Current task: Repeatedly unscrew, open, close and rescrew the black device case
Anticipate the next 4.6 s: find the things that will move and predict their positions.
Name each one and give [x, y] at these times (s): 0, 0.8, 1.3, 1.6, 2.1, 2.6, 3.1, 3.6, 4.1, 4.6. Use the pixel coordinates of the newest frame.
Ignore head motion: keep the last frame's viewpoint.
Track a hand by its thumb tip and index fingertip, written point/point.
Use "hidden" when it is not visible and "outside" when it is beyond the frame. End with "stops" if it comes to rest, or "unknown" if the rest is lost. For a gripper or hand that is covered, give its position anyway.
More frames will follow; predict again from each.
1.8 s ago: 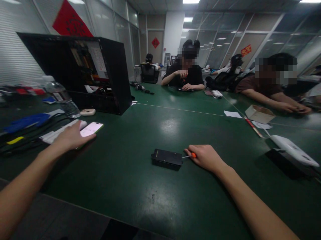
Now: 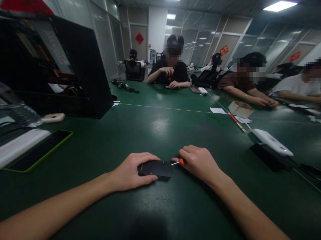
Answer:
orange and black screwdriver: [182, 162] [176, 164] [176, 159] [169, 160] [168, 159] [171, 157] [170, 151] [163, 149] [168, 154] [168, 154]
black device case with circuit board: [159, 177] [157, 177] [157, 176] [156, 177] [156, 178] [150, 173] [150, 173] [150, 173] [150, 182] [310, 189]
black case lid: [155, 168] [154, 169] [154, 168] [154, 169] [155, 169] [153, 164] [143, 141] [143, 143] [145, 141] [151, 147]
left hand: [156, 178]/[161, 161] [155, 177]/[159, 162] [155, 178]/[160, 162] [154, 179]/[159, 162] [154, 179]/[159, 163] [153, 170]/[157, 157] [137, 135]/[146, 149] [139, 135]/[146, 143] [143, 148]/[144, 144] [148, 151]/[147, 152]
right hand: [173, 158]/[181, 159] [174, 162]/[173, 162] [176, 158]/[175, 157] [171, 161]/[167, 157] [169, 161]/[166, 159] [168, 160]/[170, 158] [170, 154]/[169, 151] [164, 160]/[162, 152] [153, 192]/[147, 168] [293, 191]/[302, 183]

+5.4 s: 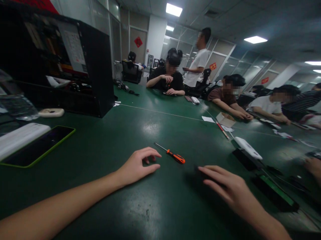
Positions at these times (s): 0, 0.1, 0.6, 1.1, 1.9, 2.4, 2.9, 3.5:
black case lid: [203, 175] [257, 172] [277, 187] [278, 188] [272, 184] [272, 184] [276, 183] [275, 182]
left hand: [160, 166]/[162, 159] [159, 165]/[162, 161] [159, 164]/[161, 165] [158, 164]/[161, 165] [159, 162]/[160, 166] stops
right hand: [208, 181]/[199, 167] [252, 179]/[246, 168] [268, 186]/[266, 179] [267, 186]/[267, 180] [268, 176]/[259, 175] [265, 174]/[258, 173] [263, 172]/[262, 176] [259, 172]/[258, 178]

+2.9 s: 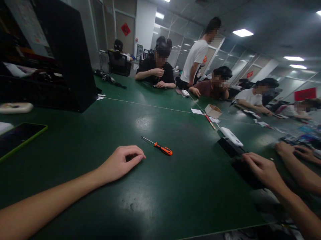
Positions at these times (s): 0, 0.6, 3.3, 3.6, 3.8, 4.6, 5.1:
orange and black screwdriver: [159, 147] [159, 147] [159, 147] [159, 147] [159, 147] [159, 147] [161, 135]
black device case with circuit board: [229, 149] [229, 149] [229, 149] [229, 149] [226, 148] [149, 173] [149, 172]
black case lid: [231, 145] [231, 145] [231, 145] [231, 145] [228, 144] [145, 165] [145, 165]
left hand: [143, 156]/[145, 161] [143, 156]/[145, 162] [144, 158]/[145, 163] [144, 158]/[145, 163] [144, 157]/[145, 163] [147, 170]/[152, 160] [148, 171]/[152, 160]
right hand: [242, 157]/[241, 161] [238, 157]/[238, 163] [245, 166]/[241, 165] unknown

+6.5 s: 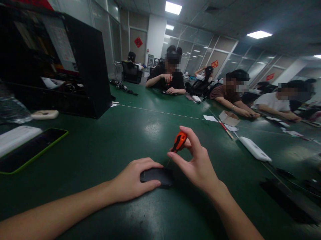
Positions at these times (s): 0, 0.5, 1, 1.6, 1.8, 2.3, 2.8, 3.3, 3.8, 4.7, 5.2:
orange and black screwdriver: [177, 146] [178, 147] [179, 150] [180, 148] [178, 148] [181, 149] [173, 155] [168, 158] [166, 154] [167, 161] [170, 159]
black device case with circuit board: [163, 184] [163, 184] [164, 184] [163, 185] [163, 186] [162, 184] [152, 181] stops
black case lid: [157, 176] [158, 175] [158, 176] [158, 176] [158, 177] [156, 176] [149, 176] [150, 176] stops
left hand: [159, 183]/[164, 167] [158, 184]/[162, 161] [158, 187]/[162, 163] [160, 185]/[163, 168] [159, 185]/[163, 169] [160, 186]/[162, 170] [159, 185]/[155, 179] [158, 184]/[155, 177] [159, 184]/[160, 173] stops
right hand: [170, 154]/[178, 127] [171, 157]/[178, 128] [173, 160]/[178, 131] [173, 158]/[179, 128] [173, 159]/[178, 126] [172, 156]/[172, 149] [165, 162]/[165, 157] [160, 166]/[158, 160] [162, 168]/[172, 135] [162, 173]/[165, 140] [161, 170]/[169, 140]

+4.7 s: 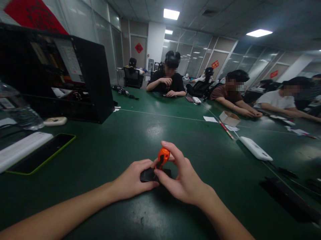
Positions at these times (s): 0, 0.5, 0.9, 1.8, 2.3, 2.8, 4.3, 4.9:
orange and black screwdriver: [161, 160] [165, 158] [165, 161] [190, 156] [201, 168] [196, 168] stops
black device case with circuit board: [152, 180] [153, 179] [154, 180] [158, 185] [161, 183] stops
black case lid: [150, 175] [150, 174] [152, 175] [154, 177] [156, 176] stops
left hand: [158, 183]/[159, 173] [158, 184]/[160, 174] [157, 184]/[158, 175] [151, 182]/[160, 170] [160, 182]/[160, 170] [161, 182]/[161, 172] [160, 180]/[161, 169] [159, 180]/[160, 169]
right hand: [158, 172]/[159, 141] [157, 168]/[163, 141] [161, 171]/[162, 143] [179, 149]/[185, 143] [197, 158]/[204, 158] [194, 158]/[200, 159] [199, 157]/[204, 159] [198, 159]/[202, 162]

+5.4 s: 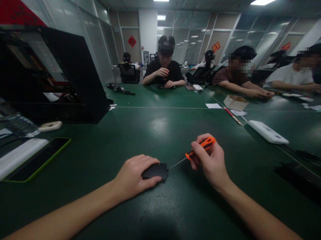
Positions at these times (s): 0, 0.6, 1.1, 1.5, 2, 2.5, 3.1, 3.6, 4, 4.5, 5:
orange and black screwdriver: [193, 153] [184, 162] [182, 157] [184, 154] [177, 163] [165, 165] [167, 163] [166, 162] [166, 163] [167, 163] [168, 157]
black device case with circuit board: [160, 178] [160, 181] [159, 182] [156, 182] [156, 183] [156, 185] [156, 185] [156, 185] [155, 185] [154, 179] [154, 179]
black case lid: [155, 171] [154, 173] [153, 173] [150, 173] [150, 173] [150, 175] [151, 173] [150, 174] [150, 173] [148, 165] [135, 145]
left hand: [159, 177]/[160, 164] [161, 179]/[158, 167] [159, 182]/[158, 167] [152, 181]/[156, 166] [153, 183]/[157, 166] [153, 186]/[158, 167] [153, 186]/[158, 161] [153, 185]/[157, 165] [154, 184]/[157, 166] [152, 172]/[155, 160] [132, 136]/[145, 144]
right hand: [191, 141]/[196, 144] [177, 161]/[182, 158] [180, 153]/[183, 155] [183, 147]/[186, 150] [178, 165]/[173, 163] [170, 169]/[164, 164] [168, 168]/[164, 164] [169, 165]/[163, 163] [168, 166]/[163, 162] [167, 166]/[163, 163] [170, 160]/[166, 156]

